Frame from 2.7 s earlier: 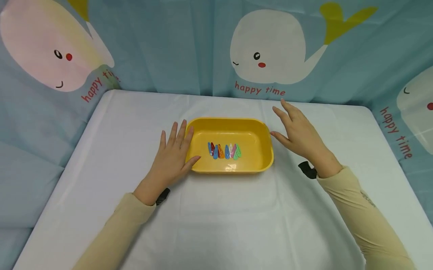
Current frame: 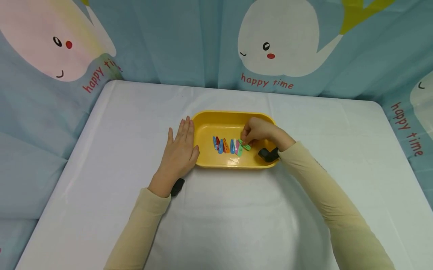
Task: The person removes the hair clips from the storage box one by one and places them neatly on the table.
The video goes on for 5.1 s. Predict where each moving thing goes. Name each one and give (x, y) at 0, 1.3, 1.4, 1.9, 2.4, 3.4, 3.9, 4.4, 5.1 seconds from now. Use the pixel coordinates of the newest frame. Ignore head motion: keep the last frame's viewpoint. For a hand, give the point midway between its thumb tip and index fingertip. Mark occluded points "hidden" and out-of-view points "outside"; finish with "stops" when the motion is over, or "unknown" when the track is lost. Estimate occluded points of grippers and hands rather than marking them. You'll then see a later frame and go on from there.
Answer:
green hair clip: (246, 146) (266, 136) (268, 136) (280, 133) (288, 132) (281, 138) stops
right hand: (240, 143) (264, 134) (267, 135) (279, 131) (286, 130) (279, 136) stops

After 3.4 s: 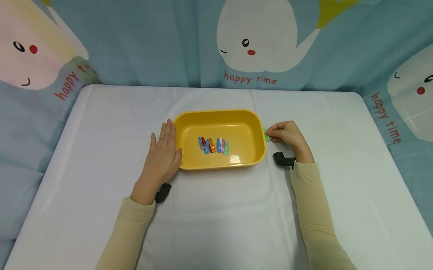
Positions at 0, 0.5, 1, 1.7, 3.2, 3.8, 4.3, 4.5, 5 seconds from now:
right hand: (264, 132) (265, 134) (267, 134) (267, 133) (271, 127) (259, 126) (239, 128) (233, 129) (225, 132)

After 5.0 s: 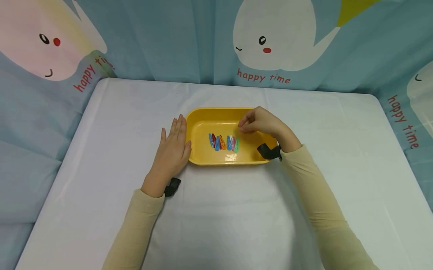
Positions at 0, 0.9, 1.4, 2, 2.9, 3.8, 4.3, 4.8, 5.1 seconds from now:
green hair clip: (237, 146) (237, 146) (237, 148) (241, 145) (242, 140) (257, 139) (270, 132) (280, 129) (285, 128)
right hand: (237, 129) (236, 141) (237, 143) (236, 143) (238, 138) (255, 136) (268, 130) (279, 125) (283, 125)

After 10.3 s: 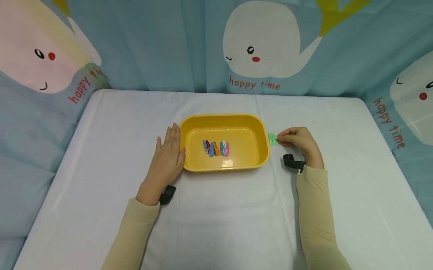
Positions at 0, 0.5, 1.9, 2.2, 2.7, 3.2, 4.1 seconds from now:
right hand: (275, 137) (276, 138) (276, 138) (277, 135) (275, 131) (262, 132) (228, 138)

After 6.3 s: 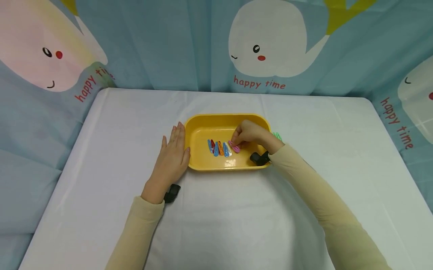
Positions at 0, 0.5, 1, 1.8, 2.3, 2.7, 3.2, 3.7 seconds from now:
pink hair clip: (235, 147) (235, 144) (240, 141) (254, 139) (263, 138) (272, 135) (277, 134) (286, 132)
right hand: (229, 144) (229, 141) (236, 138) (251, 137) (259, 136) (269, 133) (275, 131) (285, 130)

